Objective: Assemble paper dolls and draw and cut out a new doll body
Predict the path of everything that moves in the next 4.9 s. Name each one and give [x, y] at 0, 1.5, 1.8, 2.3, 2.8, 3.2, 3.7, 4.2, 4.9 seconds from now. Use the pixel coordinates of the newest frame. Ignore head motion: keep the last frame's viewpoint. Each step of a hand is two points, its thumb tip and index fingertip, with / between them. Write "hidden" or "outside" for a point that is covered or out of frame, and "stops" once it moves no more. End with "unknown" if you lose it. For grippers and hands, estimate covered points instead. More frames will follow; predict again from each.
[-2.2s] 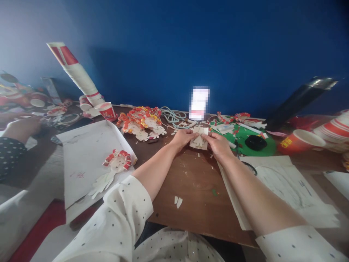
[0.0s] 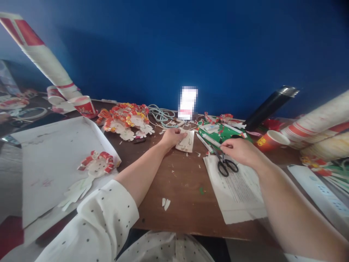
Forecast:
black and clear pen: [229, 146] [199, 130] [200, 130] [200, 132] stops
right hand: [221, 148]/[222, 150] [186, 133]/[189, 134] [188, 134]/[190, 135] [188, 135]/[191, 137] [189, 136]/[192, 137] [188, 140]/[189, 138] stops

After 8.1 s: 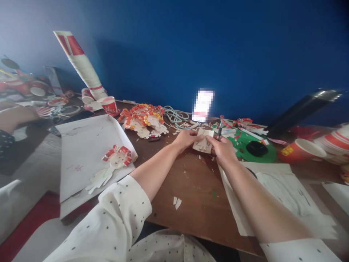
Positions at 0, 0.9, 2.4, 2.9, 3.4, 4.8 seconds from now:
small white card with doll body template: [203, 140] [199, 141] [201, 137] [202, 140] [194, 146] [195, 155]
black and clear pen: [220, 133] [214, 134] [215, 133] [218, 133] [207, 140] [215, 139]
left hand: [205, 137]/[201, 137] [200, 133]/[197, 134] [200, 138]/[200, 133] [200, 139]/[200, 135] [194, 146]/[193, 142] [189, 163]/[193, 161]
right hand: [206, 135]/[208, 137] [201, 139]/[206, 141] [203, 137]/[204, 138] [205, 138]/[204, 139] [200, 148]/[203, 149] [208, 142]/[207, 142]

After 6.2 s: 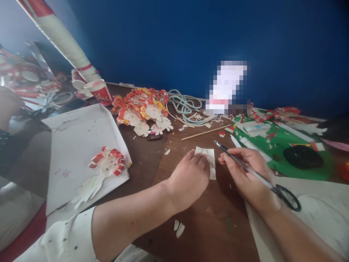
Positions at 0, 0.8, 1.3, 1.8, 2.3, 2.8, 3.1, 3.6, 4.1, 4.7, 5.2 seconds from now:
black and clear pen: [245, 167] [241, 157] [237, 156] [237, 156] [237, 156] [237, 157] [237, 158] [239, 159] [241, 160] stops
right hand: [225, 158]/[228, 150] [222, 156]/[220, 150] [220, 155]/[218, 150] [220, 155]/[218, 150] [220, 156]/[218, 152] [220, 157]/[218, 154] [220, 157]/[218, 154] [222, 159]/[221, 156] [224, 159]/[223, 157] stops

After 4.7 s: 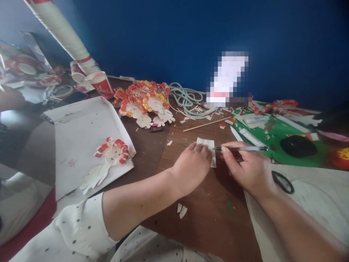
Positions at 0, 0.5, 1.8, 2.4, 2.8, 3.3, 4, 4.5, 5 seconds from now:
black and clear pen: [240, 148] [240, 149] [242, 157] [240, 158] [240, 158] [240, 159] stops
right hand: [225, 148]/[223, 146] [225, 149]/[224, 148] [226, 157]/[224, 156] [225, 158]/[223, 157] [224, 158]/[222, 156] [224, 159]/[222, 157] [225, 159]/[223, 159] stops

